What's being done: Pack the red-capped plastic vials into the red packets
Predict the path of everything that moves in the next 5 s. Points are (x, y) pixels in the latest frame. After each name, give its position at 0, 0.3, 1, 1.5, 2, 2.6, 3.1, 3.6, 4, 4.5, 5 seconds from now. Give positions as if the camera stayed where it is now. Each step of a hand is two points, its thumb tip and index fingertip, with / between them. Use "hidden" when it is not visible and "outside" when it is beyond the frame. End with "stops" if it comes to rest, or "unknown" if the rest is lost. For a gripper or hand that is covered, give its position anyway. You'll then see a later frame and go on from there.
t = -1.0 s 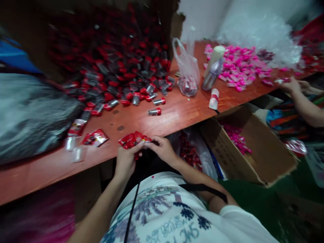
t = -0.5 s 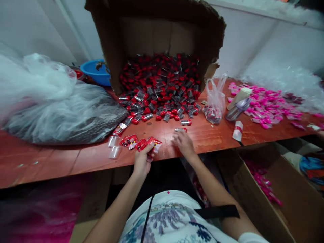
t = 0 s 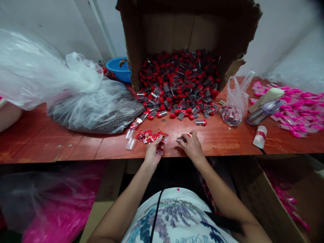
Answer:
bunch of red packets: (159, 140) (157, 139) (157, 137) (159, 138) (162, 138) (162, 139) (163, 139) (163, 139) (161, 140) (157, 146) (160, 142)
red-capped plastic vial: (184, 138) (178, 138) (171, 142) (172, 143) (173, 145) (173, 145) (174, 146) (172, 147) hidden hidden hidden
single red packet: hidden hidden hidden hidden hidden hidden hidden hidden (170, 143) (181, 137) (181, 135)
left hand: (162, 137)/(161, 136) (160, 137)/(159, 136) (164, 138)/(160, 137) (169, 141)/(164, 139) (172, 144)/(167, 140) (172, 143)/(168, 141) (172, 145)/(168, 143) (171, 143)/(167, 140) (171, 143)/(167, 141) (165, 145)/(161, 137) (168, 142)/(163, 137)
right hand: (178, 141)/(181, 137) (175, 142)/(173, 134) (172, 146)/(171, 136) (173, 147)/(172, 138) (173, 147)/(176, 141) (175, 147)/(177, 141) (176, 146)/(181, 141) (175, 146)/(179, 142) (171, 150)/(171, 138) (182, 142)/(182, 135) (171, 144)/(165, 138)

